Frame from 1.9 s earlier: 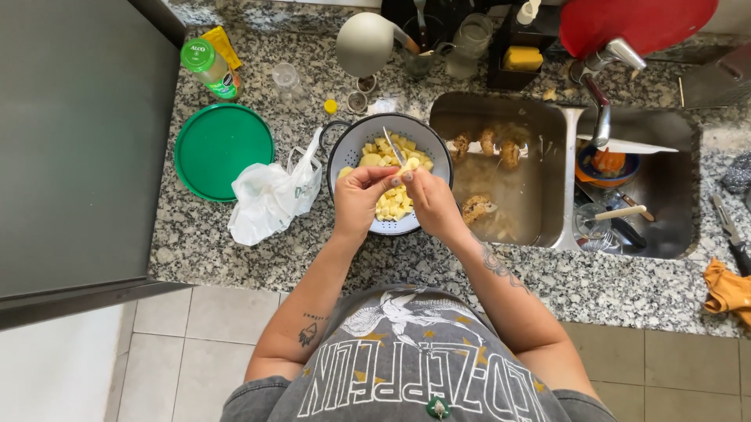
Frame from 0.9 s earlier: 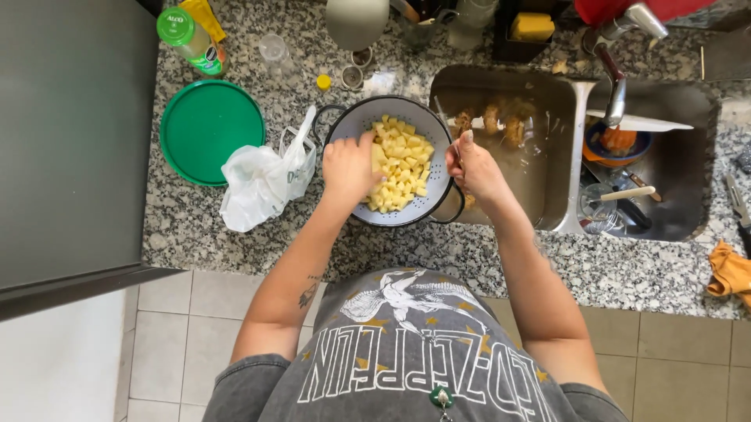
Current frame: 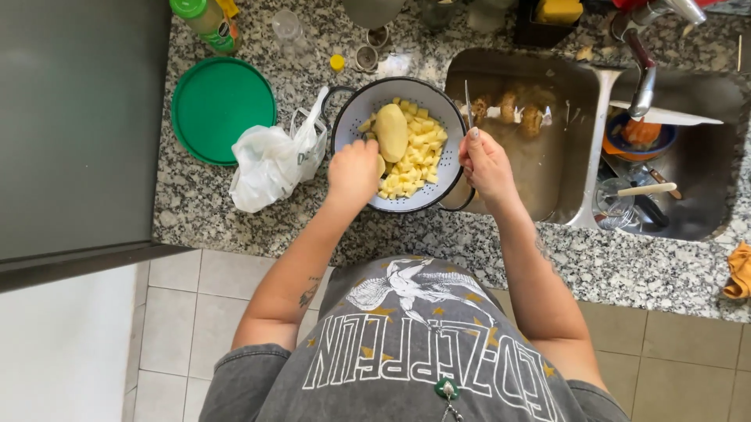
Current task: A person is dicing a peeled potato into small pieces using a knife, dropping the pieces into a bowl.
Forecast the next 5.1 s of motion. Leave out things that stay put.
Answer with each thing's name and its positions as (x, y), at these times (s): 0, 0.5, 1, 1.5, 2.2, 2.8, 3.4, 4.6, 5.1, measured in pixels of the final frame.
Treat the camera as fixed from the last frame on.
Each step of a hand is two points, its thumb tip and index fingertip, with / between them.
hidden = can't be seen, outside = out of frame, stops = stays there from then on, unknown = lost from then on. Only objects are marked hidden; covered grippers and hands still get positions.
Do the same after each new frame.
small kitchen knife: (469, 117) (445, 142) (436, 140) (412, 140) (438, 149) (426, 127) (414, 125) (414, 126) (408, 140)
peeled potato half: (379, 166) (405, 155) (426, 163) (425, 161) (407, 136) (428, 143) (412, 144) stops
left hand: (374, 172)/(370, 157) (420, 171)/(413, 136) (441, 173)/(426, 143) (442, 162)/(446, 120) (406, 135)/(405, 116) (420, 141)/(422, 123) (409, 136)/(407, 120) (417, 141)/(409, 117) (409, 140)/(426, 119)
right hand: (475, 128)/(460, 153) (420, 188)/(447, 164) (416, 175)/(446, 165) (426, 164)/(434, 176) (445, 138)/(435, 170) (420, 151)/(430, 159) (408, 158)/(427, 174) (403, 156)/(425, 164) (405, 158)/(422, 175)

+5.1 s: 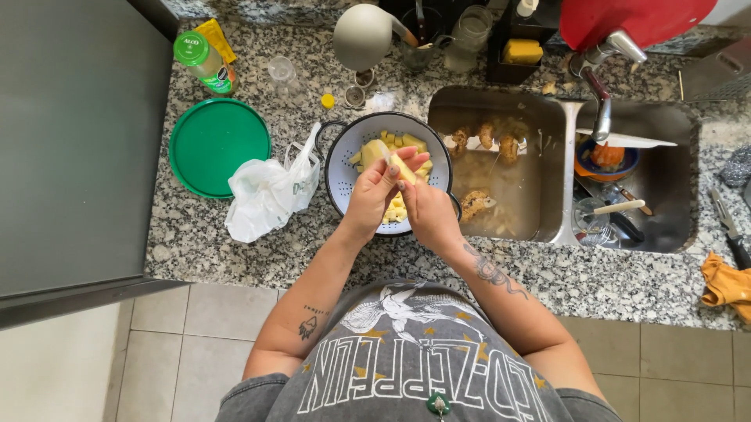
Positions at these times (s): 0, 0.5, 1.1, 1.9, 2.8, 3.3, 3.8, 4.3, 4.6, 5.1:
small kitchen knife: (397, 168) (425, 188) (411, 159) (403, 158) (420, 157) (416, 154) (410, 157) (415, 195) (454, 193) (450, 149)
left hand: (398, 166)/(412, 147) (394, 164)/(395, 148) (399, 181)/(394, 172) (404, 180)/(403, 170) (402, 173)/(398, 161) (406, 176)/(398, 156) (398, 175)/(386, 155) (379, 179)/(387, 155) (403, 153)/(407, 138) (414, 164)/(412, 157)
right hand: (395, 183)/(411, 199) (431, 161)/(422, 201) (413, 168)/(412, 200) (404, 170)/(403, 200) (406, 172)/(420, 182) (401, 176)/(412, 184) (395, 178)/(410, 188) (420, 164)/(409, 203) (487, 151)/(441, 186) (449, 161)/(444, 182)

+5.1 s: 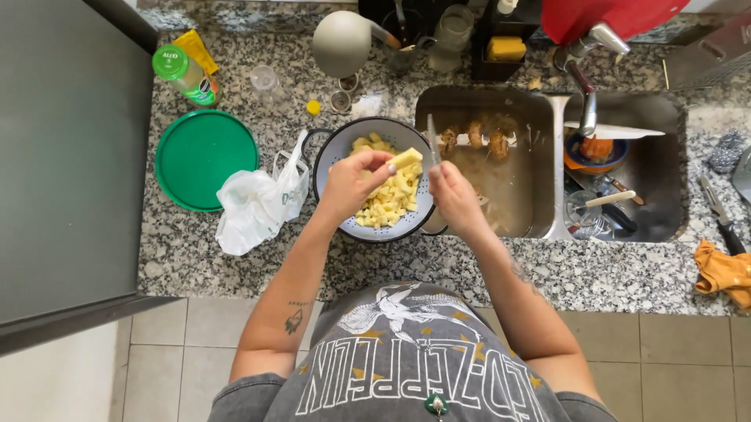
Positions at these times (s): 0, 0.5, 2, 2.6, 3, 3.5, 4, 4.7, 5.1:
small kitchen knife: (435, 152) (392, 165) (443, 168) (403, 165) (397, 162) (401, 167) (386, 169) (419, 164) (386, 161)
potato strip: (405, 158) (380, 177) hidden hidden hidden hidden hidden hidden hidden
potato strip: hidden hidden hidden (398, 181) (396, 182) (387, 182) (379, 173) hidden hidden
left hand: (399, 170)/(397, 163) (380, 184)/(378, 176) (396, 178)/(400, 180) (397, 187)/(397, 178) (392, 186)/(390, 181) (390, 184)/(386, 181) (384, 177)/(374, 173) (386, 189)/(380, 173) (394, 187)/(385, 169)
right hand: (434, 164)/(431, 185) (398, 175)/(401, 212) (469, 147)/(438, 186) (406, 176)/(407, 202) (404, 179)/(407, 206) (413, 171)/(407, 202) (395, 163)/(407, 200) (425, 171)/(416, 190) (394, 183)/(392, 203)

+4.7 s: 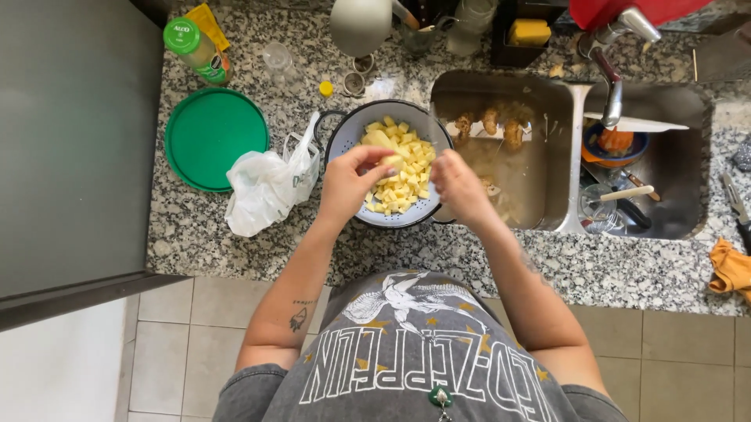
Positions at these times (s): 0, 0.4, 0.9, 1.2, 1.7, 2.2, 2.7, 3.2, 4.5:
small kitchen knife: (437, 148) (403, 143) (392, 152) (420, 173) (417, 148) (412, 143) (414, 141) (400, 144) (413, 138)
rounded potato chunk: (391, 162) (407, 159) (407, 161) (405, 163) (406, 161) (410, 159) (396, 161) (404, 157) (402, 156)
left hand: (401, 172)/(395, 156) (411, 170)/(402, 151) (396, 162)/(414, 137) (407, 171)/(409, 147) (412, 168)/(405, 156) (408, 168)/(405, 156) (400, 158)/(397, 149) (408, 164)/(404, 158) (402, 164)/(394, 142)
right hand: (442, 155)/(432, 175) (412, 166)/(407, 187) (405, 168)/(409, 201) (424, 152)/(425, 197) (414, 163)/(424, 175) (410, 160)/(414, 168) (425, 157)/(413, 187) (399, 158)/(406, 175) (409, 147)/(406, 170)

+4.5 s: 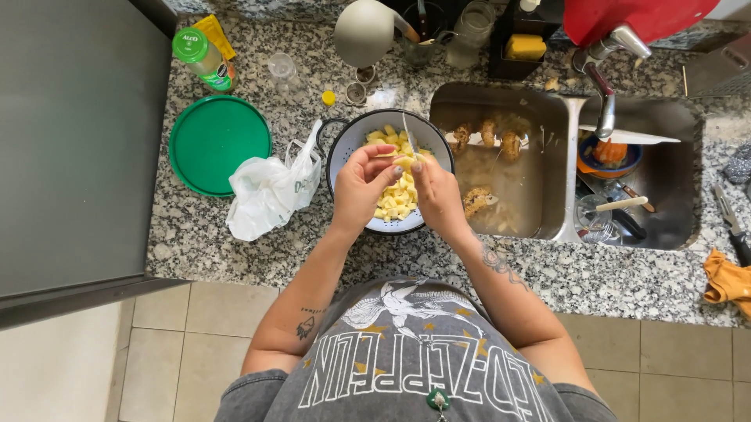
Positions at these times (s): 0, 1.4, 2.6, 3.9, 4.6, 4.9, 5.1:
small kitchen knife: (413, 144) (411, 167) (446, 162) (514, 153) (486, 218) (498, 244) (506, 250)
large whole peeled potato: (378, 150) (378, 150) (380, 161) (492, 152) (472, 203) (482, 228) (486, 242)
left hand: (402, 170)/(394, 149) (398, 167)/(380, 154) (379, 182)/(380, 145) (361, 154)/(364, 154) (379, 207)/(413, 168) (375, 193)/(419, 182) (385, 178)/(404, 178)
right hand: (409, 153)/(406, 176) (421, 155)/(416, 196) (450, 133)/(437, 171) (474, 167)/(485, 158) (455, 216)/(466, 213) (463, 238)/(477, 234) (469, 248)/(480, 245)

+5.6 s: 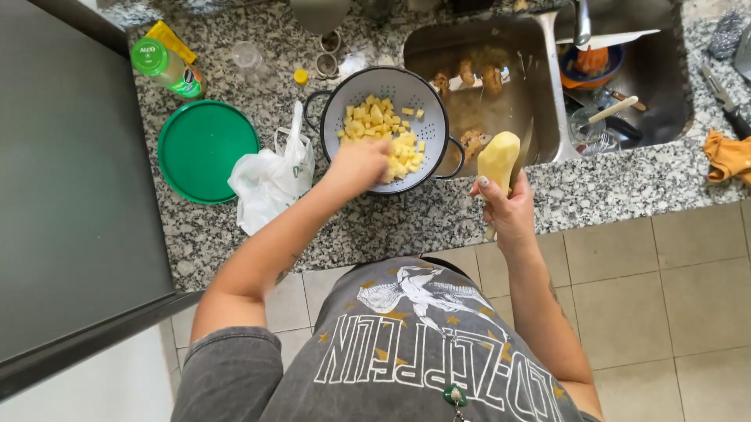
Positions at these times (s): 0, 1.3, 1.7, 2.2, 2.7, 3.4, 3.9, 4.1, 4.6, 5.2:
small kitchen knife: (520, 162) (407, 100) (398, 101) (381, 118) (391, 97) (374, 119) (383, 93) (385, 93) (375, 113) (387, 93)
large whole peeled potato: (498, 161) (385, 131) (384, 133) (375, 114) (380, 127) (370, 114) (376, 122) stops
left hand: (371, 176)/(377, 176) (372, 140)/(376, 102) (374, 143)/(375, 103) (376, 126)/(365, 95) (368, 134)/(369, 104) (370, 122)/(360, 99) (373, 127)/(371, 99) (376, 127)/(373, 97) (376, 124)/(368, 95) (369, 125)/(367, 90)
right hand: (480, 174)/(491, 166) (389, 162)/(414, 134) (389, 157)/(408, 140) (384, 133)/(394, 147) (382, 152)/(394, 126) (381, 134)/(389, 153) (370, 153)/(394, 135) (372, 147)/(392, 131) (379, 138)/(389, 145) (368, 155)/(395, 131)

